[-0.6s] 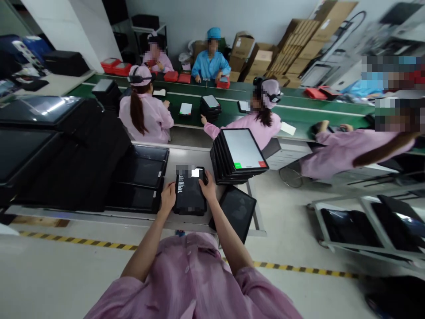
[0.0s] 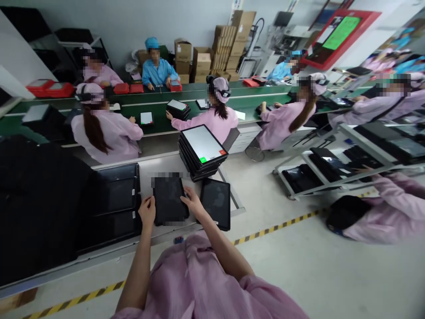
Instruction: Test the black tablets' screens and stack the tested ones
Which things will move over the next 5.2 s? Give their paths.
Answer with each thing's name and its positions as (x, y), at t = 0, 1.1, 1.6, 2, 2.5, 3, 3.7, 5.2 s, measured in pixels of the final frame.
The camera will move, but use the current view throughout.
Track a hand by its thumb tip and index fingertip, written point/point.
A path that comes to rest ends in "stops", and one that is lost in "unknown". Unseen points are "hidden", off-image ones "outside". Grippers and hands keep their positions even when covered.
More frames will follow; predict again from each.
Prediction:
right hand: (181, 197)/(183, 187) (220, 211)/(222, 200) (176, 189)/(179, 176) unknown

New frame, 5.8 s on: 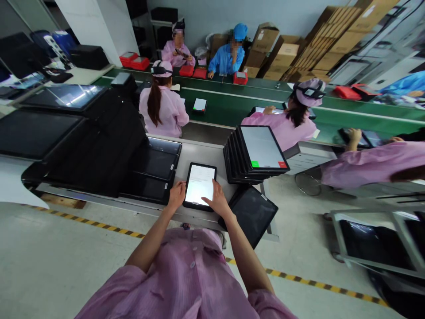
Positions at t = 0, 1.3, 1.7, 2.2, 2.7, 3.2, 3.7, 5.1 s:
right hand: (202, 196)/(212, 179) (199, 186)/(196, 178) (218, 177)/(219, 171) (216, 179)/(217, 172) (215, 182)/(209, 178) (210, 184)/(205, 178) (210, 186)/(206, 180) (208, 185)/(205, 181)

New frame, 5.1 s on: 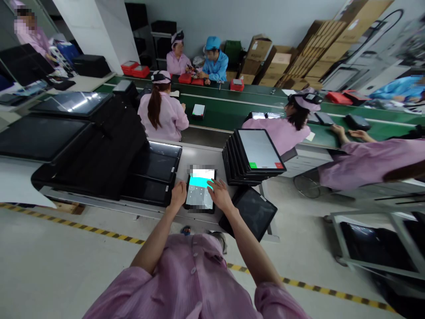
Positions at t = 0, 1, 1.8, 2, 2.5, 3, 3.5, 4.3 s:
right hand: (209, 187)/(206, 184) (212, 184)/(210, 177) (214, 182)/(215, 174) (216, 181)/(218, 174) (216, 177)/(215, 173) (217, 179)/(214, 174) (209, 179)/(215, 170) (211, 179)/(210, 172)

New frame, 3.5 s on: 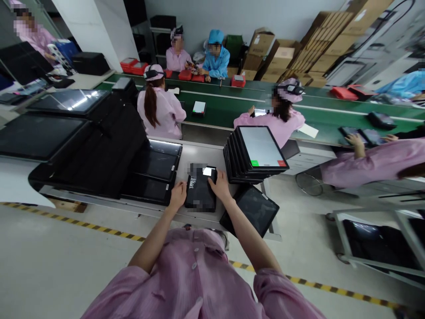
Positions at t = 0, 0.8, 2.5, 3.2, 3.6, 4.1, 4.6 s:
black tablet with test screen: (201, 188) (201, 188) (200, 176) (265, 144) stops
black tablet with dark screen: (254, 211) (254, 211) (254, 211) (254, 211) (256, 219) (252, 220) (247, 219)
left hand: (184, 183)/(189, 185) (184, 183)/(189, 187) (185, 165)/(184, 166) (244, 141)/(242, 148) (225, 204)/(222, 198) (230, 219)/(217, 211) (225, 219)/(211, 216)
right hand: (209, 178)/(216, 168) (212, 177)/(211, 170) (221, 173)/(221, 180) unknown

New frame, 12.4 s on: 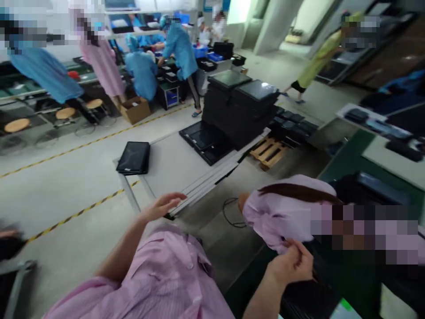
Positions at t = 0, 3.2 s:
black tablet with dark screen: (133, 158) (233, 78)
right hand: (291, 243)/(289, 239) (232, 93)/(232, 101)

